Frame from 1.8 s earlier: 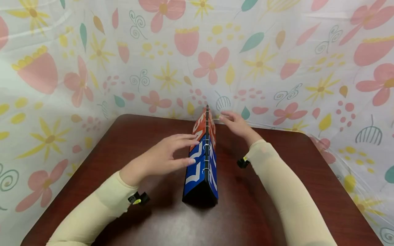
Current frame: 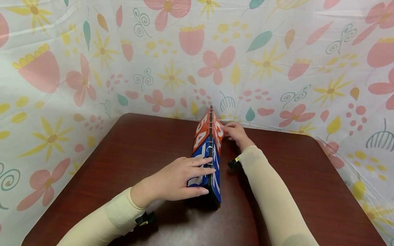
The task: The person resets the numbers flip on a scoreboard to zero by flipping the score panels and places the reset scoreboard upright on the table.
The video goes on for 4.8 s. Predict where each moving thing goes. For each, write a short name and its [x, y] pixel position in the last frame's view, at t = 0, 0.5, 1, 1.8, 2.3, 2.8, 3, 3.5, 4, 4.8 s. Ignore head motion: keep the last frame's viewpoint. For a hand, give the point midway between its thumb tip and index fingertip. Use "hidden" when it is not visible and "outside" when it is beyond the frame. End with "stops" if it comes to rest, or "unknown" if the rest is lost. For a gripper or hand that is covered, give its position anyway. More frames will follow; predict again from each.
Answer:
red number card (5/4): [218, 126] [220, 125] [221, 125] [219, 127] [225, 120] [230, 114] [230, 111] [228, 104] [220, 98] [209, 100]
right hand: [228, 127] [231, 127] [231, 126] [228, 124] [237, 116] [243, 107] [244, 103] [241, 94] [227, 89] [214, 103]

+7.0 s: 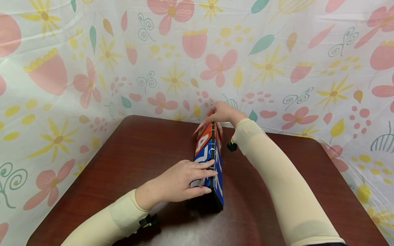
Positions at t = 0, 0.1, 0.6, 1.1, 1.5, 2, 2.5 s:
right hand: [212, 120] [212, 120] [212, 117] [213, 112] [213, 113] [214, 112] [217, 109]

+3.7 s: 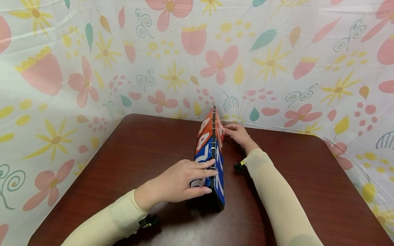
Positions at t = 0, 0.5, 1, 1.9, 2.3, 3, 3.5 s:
red number card (4/3): [220, 124] [222, 125] [225, 124] [228, 121] [230, 119] [232, 108] [229, 104]
right hand: [229, 128] [235, 129] [239, 126] [246, 122] [249, 119] [248, 105] [234, 105]

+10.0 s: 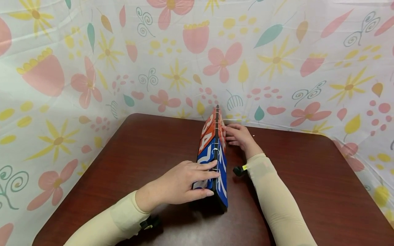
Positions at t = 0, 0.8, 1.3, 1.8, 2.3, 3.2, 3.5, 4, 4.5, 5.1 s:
red number card (3/2): [222, 124] [227, 127] [228, 125] [229, 124] [236, 116] [236, 106] [234, 103] [230, 99] [222, 96] [210, 97]
right hand: [232, 126] [238, 128] [240, 125] [241, 122] [255, 114] [233, 111] [230, 110] [226, 106] [223, 100] [217, 108]

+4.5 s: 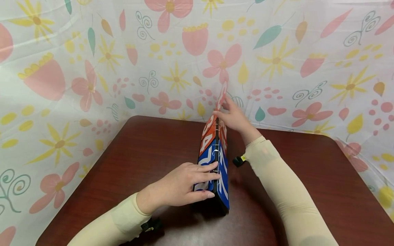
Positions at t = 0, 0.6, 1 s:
red number card (3/2): [222, 98] [210, 99] [200, 103]
right hand: [223, 101] [217, 109] [214, 111]

